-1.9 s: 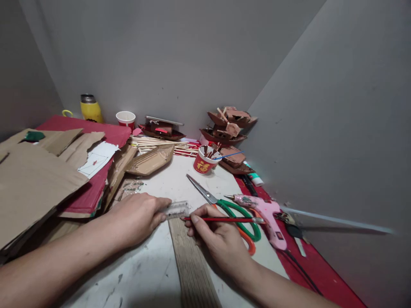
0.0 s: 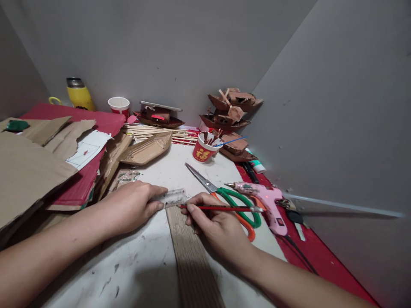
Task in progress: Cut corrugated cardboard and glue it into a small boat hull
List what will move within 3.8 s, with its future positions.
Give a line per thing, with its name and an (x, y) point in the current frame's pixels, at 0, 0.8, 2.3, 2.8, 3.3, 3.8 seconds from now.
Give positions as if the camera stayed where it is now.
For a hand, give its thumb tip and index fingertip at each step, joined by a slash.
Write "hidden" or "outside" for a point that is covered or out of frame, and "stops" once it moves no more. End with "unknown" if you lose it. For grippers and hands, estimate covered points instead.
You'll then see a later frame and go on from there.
clear plastic ruler: (166, 199) (176, 211) (176, 212) (176, 212) (147, 223) (182, 222)
red pencil: (221, 208) (260, 216) (230, 218) (230, 214) (269, 226) (218, 258)
left hand: (163, 204)/(169, 195) (171, 216)/(176, 218) (169, 213)/(176, 216) (166, 213)/(176, 214) (168, 189)/(171, 185) (188, 202)/(173, 203)
right hand: (189, 205)/(189, 213) (219, 203)/(215, 210) (196, 217)/(201, 225) (196, 215)/(200, 224) (217, 197)/(208, 197) (181, 259)/(178, 222)

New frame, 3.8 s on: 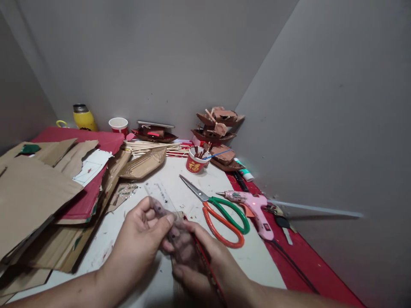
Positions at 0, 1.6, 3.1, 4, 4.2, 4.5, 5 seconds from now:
clear plastic ruler: (175, 229) (188, 247) (190, 255) stops
red pencil: (205, 261) (215, 248) (271, 240) (210, 217) (210, 217) (211, 229) (226, 232)
left hand: (178, 212)/(167, 214) (181, 273)/(187, 249) (200, 295)/(183, 243) (196, 294)/(185, 243) (200, 290)/(185, 243) (200, 292)/(185, 242) (203, 298)/(186, 243)
right hand: (174, 264)/(172, 230) (222, 275)/(200, 252) (219, 242)/(205, 229) (183, 217)/(180, 222) (184, 218)/(181, 225) (187, 227)/(185, 234) (191, 227)/(187, 230)

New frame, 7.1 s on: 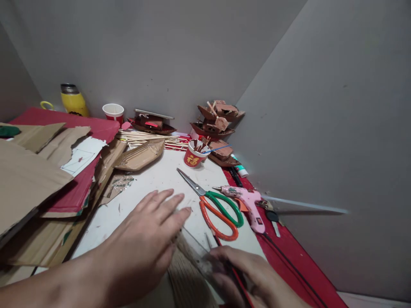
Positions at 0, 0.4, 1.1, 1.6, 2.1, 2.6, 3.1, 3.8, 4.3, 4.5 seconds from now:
clear plastic ruler: (196, 254) (189, 262) (150, 235) (151, 240) (154, 243) (156, 244) (155, 244) (152, 246) stops
red pencil: hidden (253, 262) (191, 231) (193, 238) (193, 243) (194, 245) (194, 245) (213, 222) (206, 219) (205, 220)
corrugated cardboard strip: (186, 274) (186, 274) (183, 265) (186, 263) (187, 269) (189, 269) (189, 269) (186, 271) stops
left hand: (168, 242)/(188, 219) (173, 278)/(170, 294) (161, 228)/(146, 239) (157, 222)/(140, 239) (159, 229)/(169, 203) (160, 229)/(167, 203) (159, 230)/(167, 203) (159, 234)/(165, 204) stops

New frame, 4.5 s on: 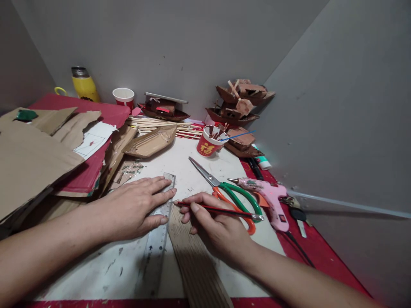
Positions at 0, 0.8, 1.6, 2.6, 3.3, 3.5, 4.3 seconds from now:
clear plastic ruler: (160, 230) (158, 230) (158, 229) (159, 229) (134, 248) (132, 252) (132, 252)
red pencil: (218, 210) (213, 217) (215, 209) (219, 202) (204, 217) (217, 214) (180, 217)
corrugated cardboard strip: (195, 259) (195, 259) (195, 259) (195, 259) (188, 251) (193, 248) hidden
left hand: (166, 220)/(175, 193) (164, 219)/(174, 193) (165, 219)/(175, 193) (164, 218)/(174, 192) (160, 212)/(161, 212) (170, 208)/(173, 204) unknown
right hand: (189, 203)/(182, 206) (188, 216)/(180, 221) (187, 206)/(178, 209) (192, 196)/(183, 200) (187, 215)/(180, 191) (191, 210)/(185, 191) (179, 210)/(169, 189)

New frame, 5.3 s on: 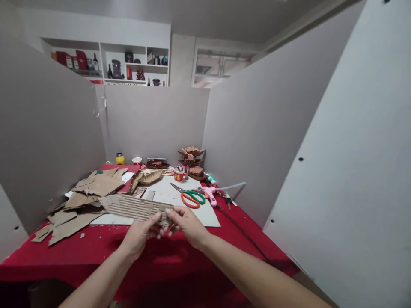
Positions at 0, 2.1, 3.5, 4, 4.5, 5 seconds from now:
corrugated cardboard strip: (138, 210) (152, 178) (159, 180) (159, 181) (163, 187) (160, 185)
scissors with green and orange handles: (186, 193) (199, 221) (199, 227) (198, 228) (198, 228) (210, 224)
left hand: (161, 214)/(164, 219) (172, 188)/(173, 191) (178, 192)/(178, 193) (177, 190)/(178, 191) (180, 196)/(181, 199) (178, 192)/(180, 196)
right hand: (166, 206)/(163, 217) (199, 238)/(194, 230) (195, 236)/(201, 244) (194, 239)/(203, 249) (194, 235)/(199, 248) (201, 228)/(203, 241)

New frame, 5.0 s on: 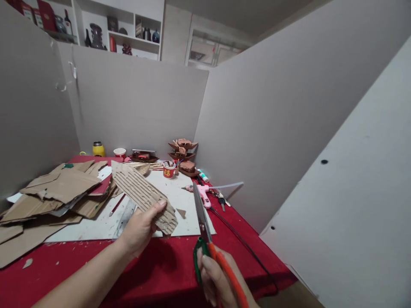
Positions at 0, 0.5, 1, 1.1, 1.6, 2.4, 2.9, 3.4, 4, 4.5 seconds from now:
corrugated cardboard strip: (143, 196) (147, 204) (175, 275) (166, 272) (164, 247) (167, 237) (165, 238) (161, 240) (160, 243) (162, 248)
scissors with green and orange handles: (209, 244) (222, 208) (192, 203) (192, 202) (203, 223) (196, 237) (195, 238) (191, 237) stops
left hand: (169, 203)/(171, 207) (183, 245)/(187, 247) (179, 231)/(178, 230) (179, 228)/(173, 226) (168, 203)/(165, 204) (172, 199)/(170, 203) (171, 201)/(171, 204) (169, 204)/(169, 207) (167, 202)/(167, 209) (166, 204)/(163, 219)
right hand: (199, 254)/(200, 268) (195, 218)/(198, 212) (179, 226)/(183, 215) (177, 225)/(181, 215) (200, 241)/(195, 235) (199, 266)/(185, 241) (194, 260)/(179, 253) (190, 266)/(179, 249) (187, 257)/(192, 265) (186, 257)/(189, 265)

